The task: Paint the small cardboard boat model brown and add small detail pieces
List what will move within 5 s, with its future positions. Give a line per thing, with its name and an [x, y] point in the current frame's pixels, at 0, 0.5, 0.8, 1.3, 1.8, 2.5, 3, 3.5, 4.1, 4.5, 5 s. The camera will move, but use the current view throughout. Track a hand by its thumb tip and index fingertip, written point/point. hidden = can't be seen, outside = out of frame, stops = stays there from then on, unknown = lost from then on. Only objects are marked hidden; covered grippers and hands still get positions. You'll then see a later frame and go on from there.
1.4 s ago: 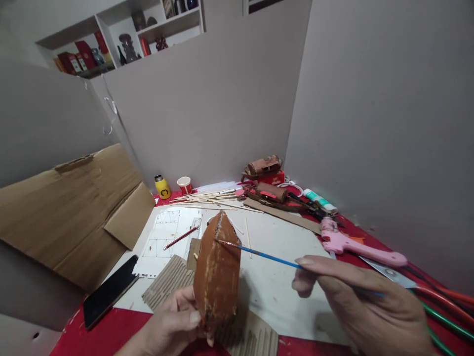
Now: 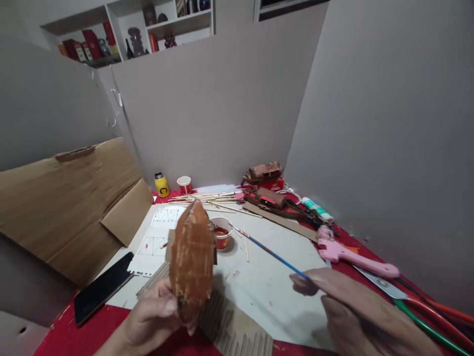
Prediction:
brown cardboard boat model: [193, 259] [147, 249] [135, 247] [138, 245] [150, 246] [158, 251] [159, 251] [160, 253] [158, 256] [159, 257] [167, 255]
blue paintbrush: [296, 271] [257, 230] [241, 223] [242, 225] [253, 218] [223, 213] [226, 233] [231, 222] [223, 227] [227, 217] [224, 228]
left hand: [176, 310]/[193, 294] [137, 294]/[153, 279] [140, 277]/[147, 291] [151, 276]/[151, 291] [151, 274]/[155, 285] [158, 273]/[165, 295] [158, 274]/[169, 294] [158, 275]/[168, 298] [160, 276]/[176, 294] [161, 274]/[180, 290] [160, 282]/[174, 300]
right hand: [319, 295]/[306, 279] [265, 232]/[256, 229] [239, 221]/[236, 223] [242, 220]/[238, 222] [257, 215]/[254, 218] [243, 204]/[236, 209] [243, 222]/[235, 226] [249, 218]/[240, 219] [243, 216]/[234, 219] [243, 210]/[236, 211] [245, 224]/[237, 224]

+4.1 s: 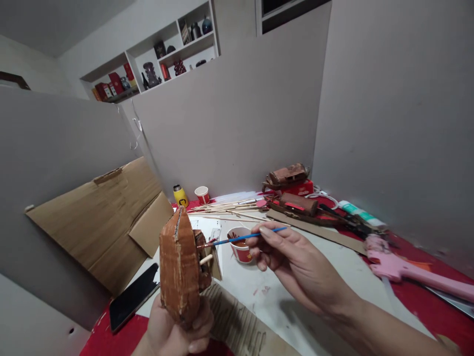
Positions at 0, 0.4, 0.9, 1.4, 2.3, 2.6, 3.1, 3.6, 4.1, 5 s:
brown cardboard boat model: [181, 266] [183, 267] [190, 265] [191, 267] [197, 266] [204, 269] [207, 268] [212, 271] [215, 269] [206, 257]
blue paintbrush: [243, 237] [245, 227] [243, 238] [252, 258] [251, 269] [277, 235] [256, 284] [283, 249] [297, 261] [263, 261]
left hand: [184, 285]/[201, 304] [185, 284]/[204, 301] [185, 292]/[199, 311] [185, 297]/[200, 309] [185, 304]/[202, 308] [187, 312]/[202, 298] [192, 307]/[201, 300] [195, 312]/[204, 299] [197, 312]/[207, 299] [201, 295]/[202, 302]
right hand: [262, 226]/[253, 229] [261, 220]/[255, 221] [263, 234]/[256, 234] [271, 254]/[262, 251] [276, 262]/[265, 262] [297, 237]/[287, 234] [288, 291]/[268, 282] [307, 258]/[291, 245] [327, 267]/[309, 255] [285, 280]/[265, 267]

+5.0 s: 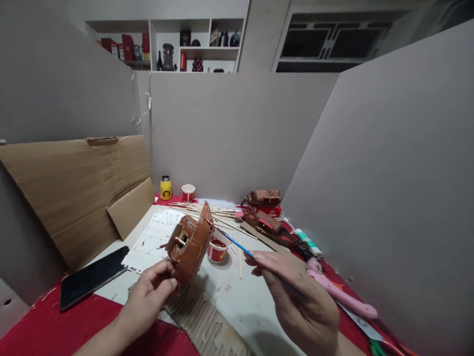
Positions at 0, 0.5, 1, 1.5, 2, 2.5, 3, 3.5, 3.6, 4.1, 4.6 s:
blue paintbrush: [252, 257] [223, 295] [223, 307] [221, 302] [250, 270] [246, 289] [217, 296] [210, 292] [218, 289] [227, 269] [234, 269]
right hand: [264, 276]/[257, 261] [250, 318]/[231, 302] [253, 335]/[231, 315] [248, 330]/[224, 312] [271, 293]/[258, 284] [271, 308]/[253, 301] [241, 314]/[223, 307] [236, 309]/[216, 302] [242, 307]/[222, 300] [246, 284]/[228, 277] [255, 287]/[235, 279]

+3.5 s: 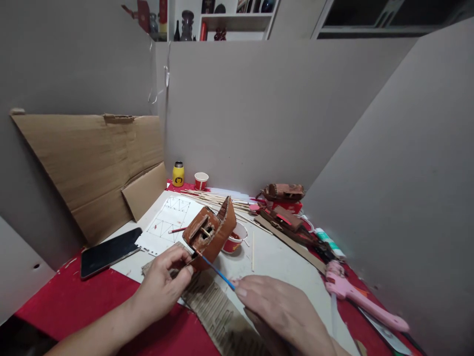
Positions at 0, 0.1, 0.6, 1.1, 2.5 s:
blue paintbrush: [231, 285] [241, 282] [253, 264] [261, 264] [271, 269]
right hand: [260, 306]/[239, 296] [268, 305]/[247, 296] [274, 282]/[256, 273] [284, 287]/[264, 277] [296, 292]/[277, 282]

